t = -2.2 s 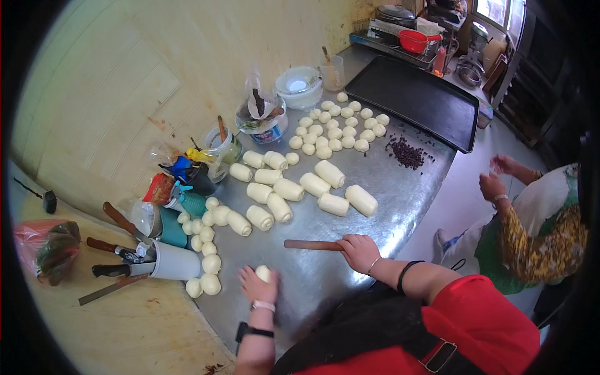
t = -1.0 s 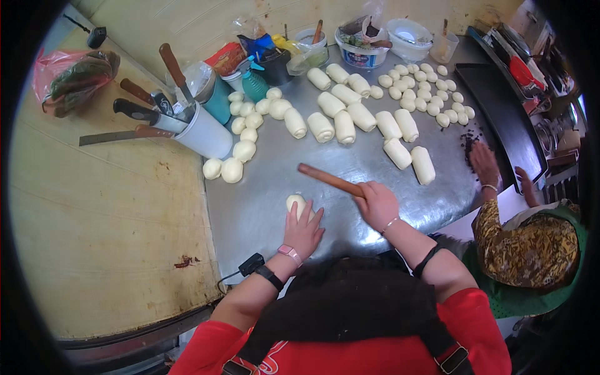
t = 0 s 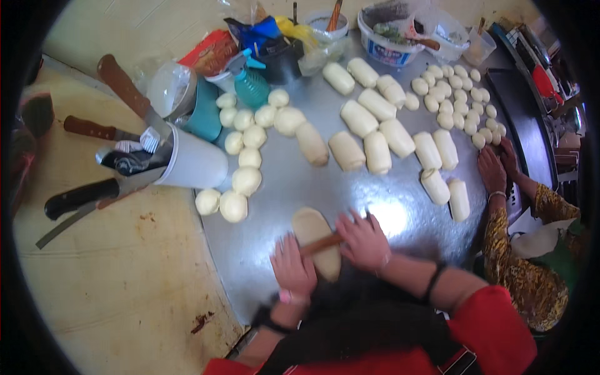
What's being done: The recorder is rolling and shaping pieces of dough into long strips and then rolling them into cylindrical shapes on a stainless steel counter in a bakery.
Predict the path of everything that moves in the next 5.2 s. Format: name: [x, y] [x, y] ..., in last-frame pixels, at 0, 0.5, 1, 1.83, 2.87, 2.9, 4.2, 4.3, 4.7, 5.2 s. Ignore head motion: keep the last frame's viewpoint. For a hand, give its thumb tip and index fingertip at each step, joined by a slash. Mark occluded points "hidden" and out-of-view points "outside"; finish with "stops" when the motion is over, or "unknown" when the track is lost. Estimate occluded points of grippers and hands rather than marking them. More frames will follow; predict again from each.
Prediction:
wooden rolling pin: [323, 244] [323, 243] [347, 282] [397, 205] stops
piece of white dough: [317, 244] [319, 238] [327, 242] [337, 280] [328, 232] [327, 231] [330, 238] [326, 228] [331, 240] [330, 237]
left hand: [304, 251]/[285, 233] [297, 236]/[291, 234] [335, 295]/[320, 276] [333, 272]/[321, 263] [348, 281]/[344, 271] [347, 277]/[344, 267] [302, 198]/[297, 193] [286, 183]/[284, 178] [297, 196]/[294, 190] [310, 221]/[303, 204]
right hand: [337, 244]/[335, 220] [335, 232]/[336, 213] [369, 281]/[362, 265] [339, 277]/[328, 254] [364, 275]/[355, 264] [360, 273]/[351, 263] [308, 193]/[303, 186] [298, 178]/[294, 174] [304, 194]/[299, 187] [317, 216]/[310, 205]

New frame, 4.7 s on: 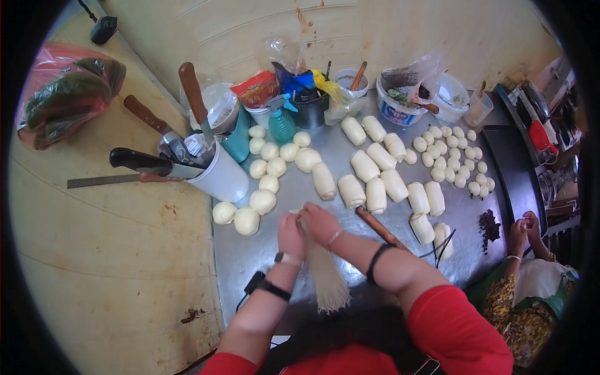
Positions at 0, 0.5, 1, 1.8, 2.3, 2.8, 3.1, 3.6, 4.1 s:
piece of white dough: [324, 267] [324, 266] [322, 265] [330, 284] [340, 311] [432, 272] stops
left hand: [300, 221]/[298, 215] [308, 246]/[304, 228] [319, 270]/[313, 253] [311, 265]/[310, 262] [336, 312]/[336, 294] [340, 297]/[333, 272] [334, 294]/[328, 274] [320, 259]/[300, 239] [353, 270]/[344, 246]
right hand: [307, 221]/[303, 214] [315, 242]/[311, 232] [328, 266]/[321, 250] [340, 280]/[336, 266] [343, 314]/[334, 298] [412, 277]/[440, 257] [402, 280]/[427, 260] [361, 295]/[366, 272] [361, 295]/[366, 272]

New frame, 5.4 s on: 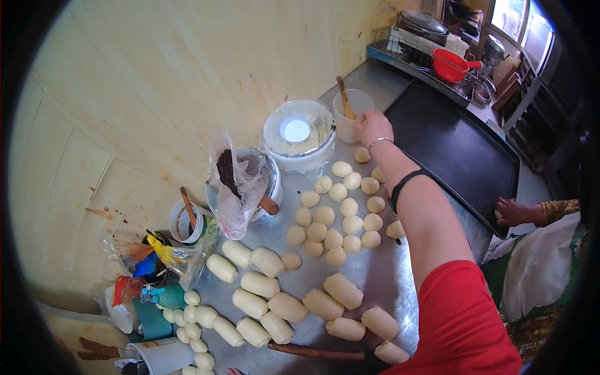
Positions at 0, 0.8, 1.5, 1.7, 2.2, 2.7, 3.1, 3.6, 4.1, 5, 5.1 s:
clear plastic measuring cup: [352, 115] [392, 281] [385, 288] [385, 288] [385, 288] [385, 288] [385, 288] [385, 288] [390, 284] [367, 114] [366, 112]
wooden pastry brush: [345, 99] [391, 312] [400, 299] [405, 296] [363, 345] outside [407, 322] [417, 275] [414, 283] [381, 106] [380, 104]
left hand: outside/[234, 368] [256, 371]/[234, 363] [257, 369]/[236, 362] [258, 369]/[237, 362] outside outside outside [268, 356]/[244, 350] outside outside/[259, 371] [289, 374]/[261, 370]
right hand: [357, 127]/[363, 120] [403, 300]/[413, 291] [395, 283]/[401, 270] [412, 279]/[416, 270] [399, 342]/[395, 337] outside [417, 317]/[414, 311] [412, 272]/[425, 256] [409, 275]/[405, 283] [370, 123]/[370, 126] [371, 121]/[374, 123]

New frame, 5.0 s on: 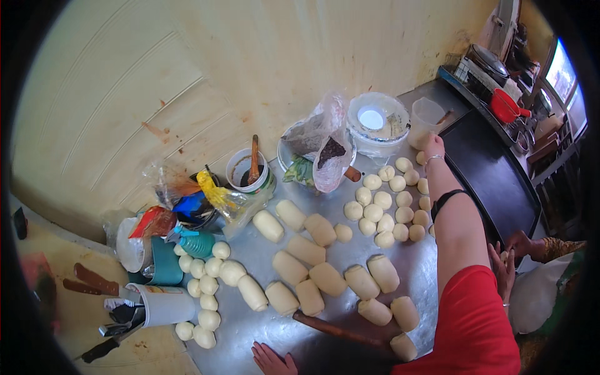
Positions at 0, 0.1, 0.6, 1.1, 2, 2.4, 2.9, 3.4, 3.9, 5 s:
piece of white dough: [232, 273] [232, 273] [232, 273] [232, 273] [232, 273] [232, 273] [226, 260] [189, 330] [280, 347] outside
left hand: [287, 354]/[259, 344] [289, 354]/[261, 343] [286, 346]/[259, 335] [325, 348]/[309, 330] [321, 373]/[326, 364] [237, 296]/[235, 278] [232, 265]/[233, 257] [198, 334]/[178, 318] [291, 348]/[274, 334] outside
right hand: [427, 133]/[425, 135] [428, 131]/[428, 134] [334, 316]/[335, 295] [343, 353]/[340, 338] [340, 357]/[339, 340] [340, 358]/[338, 341] [339, 358]/[336, 342] [337, 354]/[334, 338] [339, 352]/[335, 337] [342, 351]/[340, 337]

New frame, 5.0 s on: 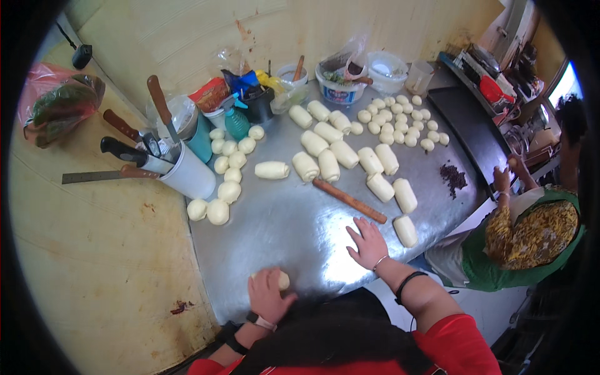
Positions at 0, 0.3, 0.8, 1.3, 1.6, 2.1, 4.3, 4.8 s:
piece of white dough: [279, 280] [276, 249] [270, 225] [269, 229] [271, 234] [280, 262] [282, 263] [274, 280]
left hand: [295, 291]/[281, 279] [292, 254]/[277, 235] [277, 221]/[259, 207] [277, 224]/[258, 212] [281, 231]/[263, 217] [293, 265]/[283, 250] [303, 273]/[285, 252] [295, 292]/[292, 273]

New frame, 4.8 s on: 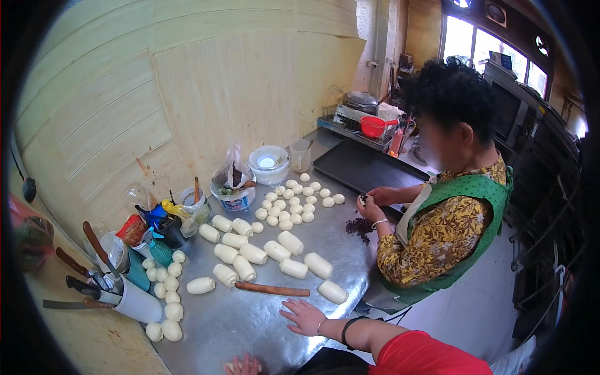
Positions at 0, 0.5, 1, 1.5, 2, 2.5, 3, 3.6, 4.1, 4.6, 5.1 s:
wooden rolling pin: [273, 290] [273, 290] [273, 290] [273, 290] [273, 290] [273, 290] [273, 290] [273, 290] [273, 290] [275, 294] [268, 315]
piece of white dough: [242, 367] [242, 362] [243, 356] [224, 349] [241, 355] [239, 354] [238, 352] [228, 340] [221, 331] [251, 362] [247, 349]
left hand: [264, 371]/[254, 358] [219, 317]/[201, 310] [249, 366]/[232, 348] [218, 352]/[228, 347] [244, 366]/[249, 369] [247, 350]/[237, 339] [251, 348]/[228, 337] [259, 367]/[241, 352] [216, 318]/[195, 312] [251, 369]/[229, 354] [257, 360]/[250, 361]
right hand: [290, 326]/[281, 310] [290, 325]/[282, 309] [290, 325]/[280, 310] [289, 326]/[281, 311] [290, 326]/[281, 311] [289, 326]/[281, 310] [288, 326]/[278, 310] [286, 326]/[277, 311] [291, 322]/[282, 308] [297, 309]/[294, 298] [285, 329]/[287, 321]

